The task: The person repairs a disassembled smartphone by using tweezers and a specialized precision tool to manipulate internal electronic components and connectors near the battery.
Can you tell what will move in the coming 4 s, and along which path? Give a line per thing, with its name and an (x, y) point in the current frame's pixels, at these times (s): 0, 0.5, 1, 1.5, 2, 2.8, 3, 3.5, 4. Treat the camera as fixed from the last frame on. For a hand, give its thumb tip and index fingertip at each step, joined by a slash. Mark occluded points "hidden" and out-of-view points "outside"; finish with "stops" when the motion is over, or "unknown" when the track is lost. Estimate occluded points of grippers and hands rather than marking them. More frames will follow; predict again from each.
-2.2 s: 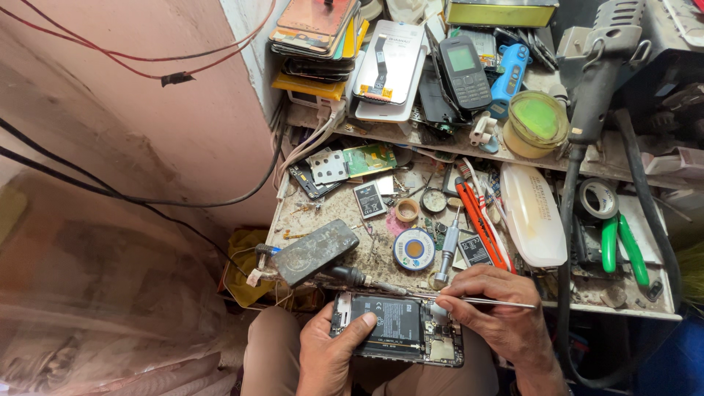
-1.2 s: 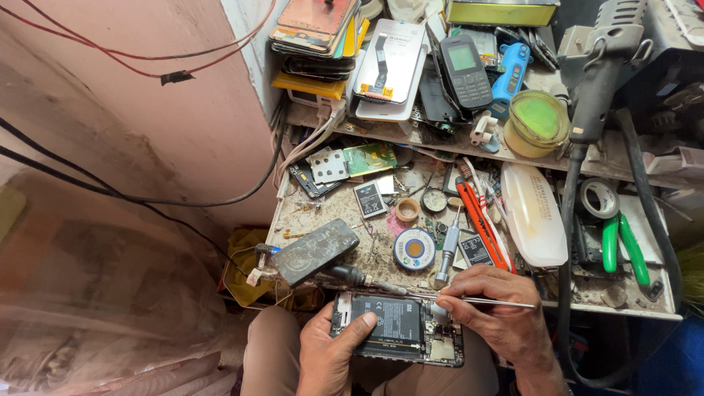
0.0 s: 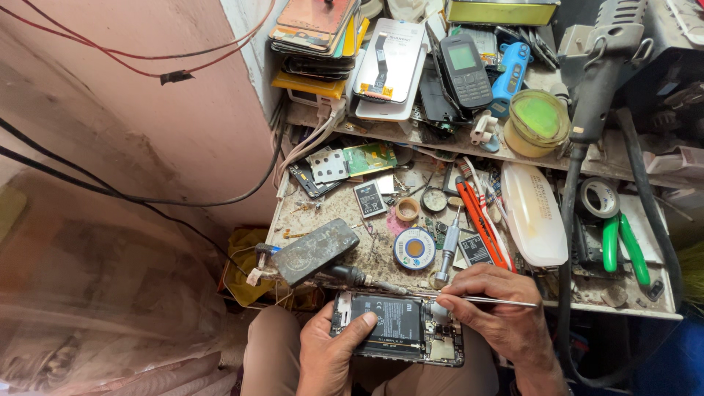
opened smartphone with exposed battery: (398, 327) (398, 327) (398, 327) (398, 327) (397, 327) outside outside outside outside
metal tweezers: (474, 298) (471, 298) (473, 298) (473, 299) (485, 296) (527, 351) outside outside outside
left hand: (372, 317)/(370, 300) (372, 317)/(371, 300) (371, 317)/(370, 300) (371, 317)/(371, 299) (371, 318)/(371, 301) outside/(370, 374) outside/(369, 392) outside outside
right hand: (443, 303)/(447, 292) (442, 304)/(446, 293) (443, 301)/(447, 292) (442, 302)/(447, 291) (449, 299)/(455, 291) (504, 342)/(470, 350) outside outside outside

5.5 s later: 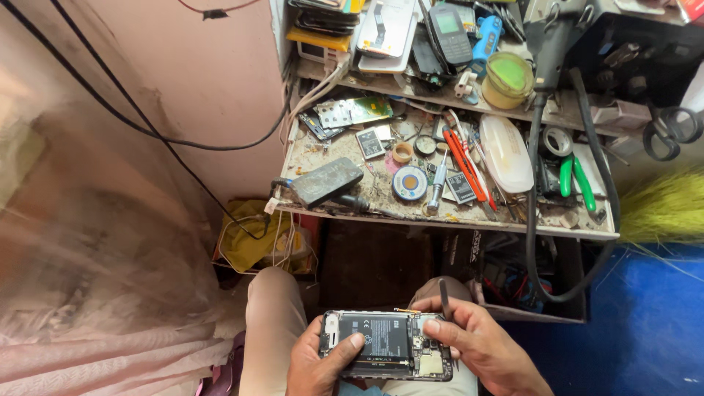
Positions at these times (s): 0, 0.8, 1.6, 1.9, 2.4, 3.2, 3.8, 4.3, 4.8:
opened smartphone with exposed battery: (386, 345) (384, 348) (385, 350) (382, 352) (383, 353) (384, 357) (384, 368) outside outside
metal tweezers: (447, 310) (446, 311) (447, 318) (444, 320) (444, 320) (443, 321) (442, 324) (497, 343) (451, 385)
left hand: (358, 336)/(357, 320) (353, 343)/(350, 327) (381, 334)/(378, 319) (382, 329)/(379, 321) (374, 325)/(370, 321) (384, 338)/(379, 323) (376, 345)/(377, 334) (384, 388)/(392, 379) (384, 392)/(394, 385)
right hand: (425, 323)/(412, 316) (425, 320)/(415, 309) (425, 328)/(421, 331) (420, 332)/(419, 332) (423, 330)/(418, 331) (421, 332)/(416, 334) (423, 336)/(419, 339) (503, 319)/(471, 331) (452, 388)/(452, 375)

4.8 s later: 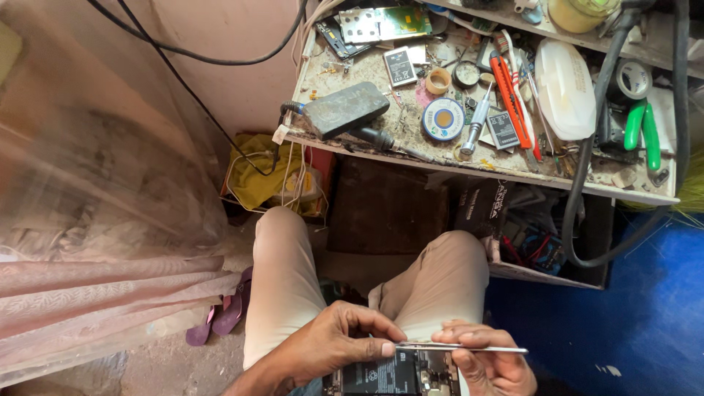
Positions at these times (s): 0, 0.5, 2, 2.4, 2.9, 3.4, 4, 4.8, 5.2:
opened smartphone with exposed battery: (391, 375) (391, 378) (394, 390) (393, 390) (396, 389) (396, 390) (396, 389) (406, 369) (412, 310)
metal tweezers: (462, 348) (473, 359) (476, 371) (476, 375) (483, 381) (481, 380) (480, 381) (477, 354) (459, 341)
left hand: (391, 348)/(401, 342) (392, 354)/(402, 347) (401, 373)/(411, 359) (401, 369)/(400, 356) (405, 365)/(408, 358) (403, 367)/(407, 358) (403, 366)/(405, 359) (401, 371)/(401, 365) unknown
right hand: (462, 350)/(463, 338) (471, 358)/(474, 344) (469, 366)/(475, 353) (468, 367)/(476, 357) (474, 371)/(487, 359) (472, 372)/(486, 364) (468, 369)/(483, 359) (461, 347)/(452, 337) (441, 339)/(427, 338)

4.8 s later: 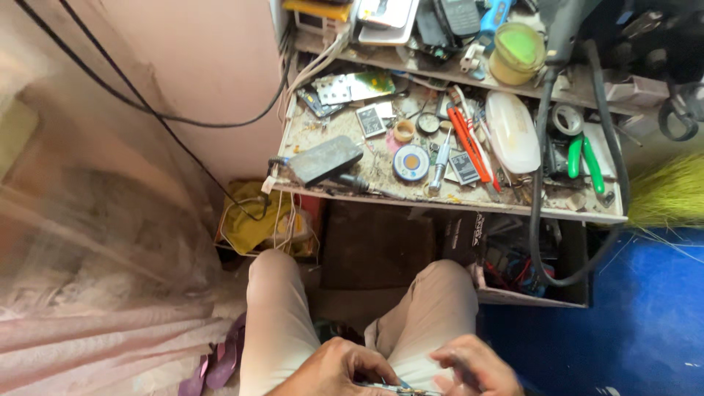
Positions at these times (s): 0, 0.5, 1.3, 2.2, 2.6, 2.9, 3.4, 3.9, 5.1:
opened smartphone with exposed battery: (396, 392) (399, 332) (402, 246) (398, 237) stops
metal tweezers: (466, 372) (450, 360) (467, 228) (486, 219) (503, 219) (461, 211) stops
right hand: (451, 366)/(443, 357) (432, 360)/(419, 360) (435, 225)/(429, 219) (462, 204)/(467, 203) (528, 184)/(478, 206) (452, 217)/(457, 204) stops

